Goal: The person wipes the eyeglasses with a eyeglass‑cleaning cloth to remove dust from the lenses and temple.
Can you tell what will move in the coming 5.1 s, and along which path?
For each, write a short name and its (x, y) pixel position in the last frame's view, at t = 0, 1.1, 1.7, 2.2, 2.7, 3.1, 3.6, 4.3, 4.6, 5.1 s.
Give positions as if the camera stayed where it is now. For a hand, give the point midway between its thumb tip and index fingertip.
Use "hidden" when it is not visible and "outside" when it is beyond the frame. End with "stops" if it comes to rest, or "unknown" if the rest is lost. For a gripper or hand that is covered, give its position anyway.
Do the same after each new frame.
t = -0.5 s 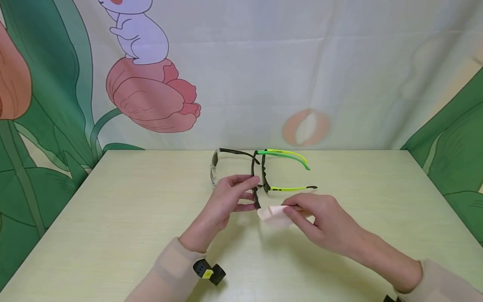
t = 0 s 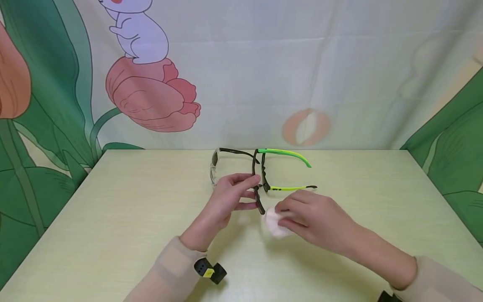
pale pink cleaning cloth: (276, 222) (282, 220) (301, 215) (291, 216) (277, 220) (281, 220) (299, 216) (298, 220) (290, 219) (279, 222)
right hand: (269, 212) (274, 213) (289, 206) (281, 209) (270, 212) (273, 213) (290, 209) (287, 211) (279, 212) (270, 214)

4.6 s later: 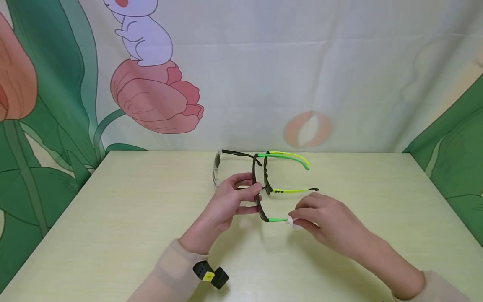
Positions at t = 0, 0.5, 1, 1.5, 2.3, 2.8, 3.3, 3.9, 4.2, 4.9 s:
black sunglasses with green temples: (257, 188) (260, 188) (252, 189) (245, 188) (259, 202) (267, 206) (278, 210) (273, 205) (269, 200) (268, 200)
pale pink cleaning cloth: (292, 221) (281, 224) (295, 223) (315, 202) (310, 188) (306, 186) (297, 184) (304, 182) (310, 183) (311, 183)
left hand: (252, 177) (255, 177) (248, 178) (243, 177) (255, 187) (263, 191) (273, 196) (268, 190) (264, 186) (263, 186)
right hand: (282, 214) (272, 216) (283, 213) (301, 192) (297, 180) (292, 179) (284, 176) (290, 175) (296, 175) (295, 176)

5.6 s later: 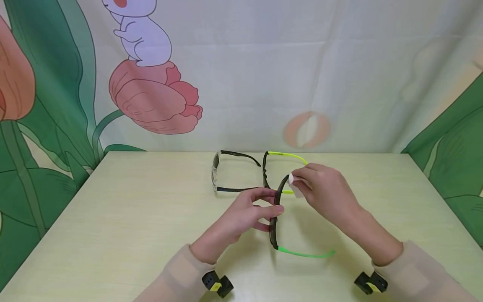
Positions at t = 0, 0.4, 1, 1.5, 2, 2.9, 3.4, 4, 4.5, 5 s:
black sunglasses with green temples: (275, 211) (273, 209) (265, 196) (255, 187) (256, 186) (263, 185) (266, 184) (260, 184) stops
pale pink cleaning cloth: (294, 185) (295, 184) (315, 184) (323, 192) (305, 209) (290, 219) (290, 217) (294, 218) (305, 216) (297, 219)
left hand: (271, 196) (269, 193) (261, 182) (251, 175) (252, 175) (257, 175) (259, 175) (255, 174) stops
right hand: (282, 178) (283, 178) (300, 177) (305, 181) (288, 198) (278, 210) (280, 209) (282, 208) (292, 207) (284, 208)

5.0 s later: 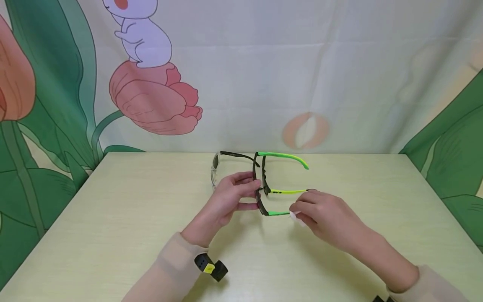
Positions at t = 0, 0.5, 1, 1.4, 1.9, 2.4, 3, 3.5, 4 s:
black sunglasses with green temples: (257, 185) (263, 186) (263, 185) (264, 184) (286, 174) (309, 165) (315, 171) stops
pale pink cleaning cloth: (296, 218) (284, 219) (290, 221) (303, 219) (323, 206) (344, 198) (350, 196) (350, 195) (360, 193)
left hand: (251, 175) (257, 176) (257, 175) (258, 175) (252, 179) (249, 192) (250, 201) (248, 206) (245, 207)
right hand: (283, 208) (276, 212) (280, 213) (293, 210) (308, 198) (324, 188) (328, 186) (328, 184) (338, 182)

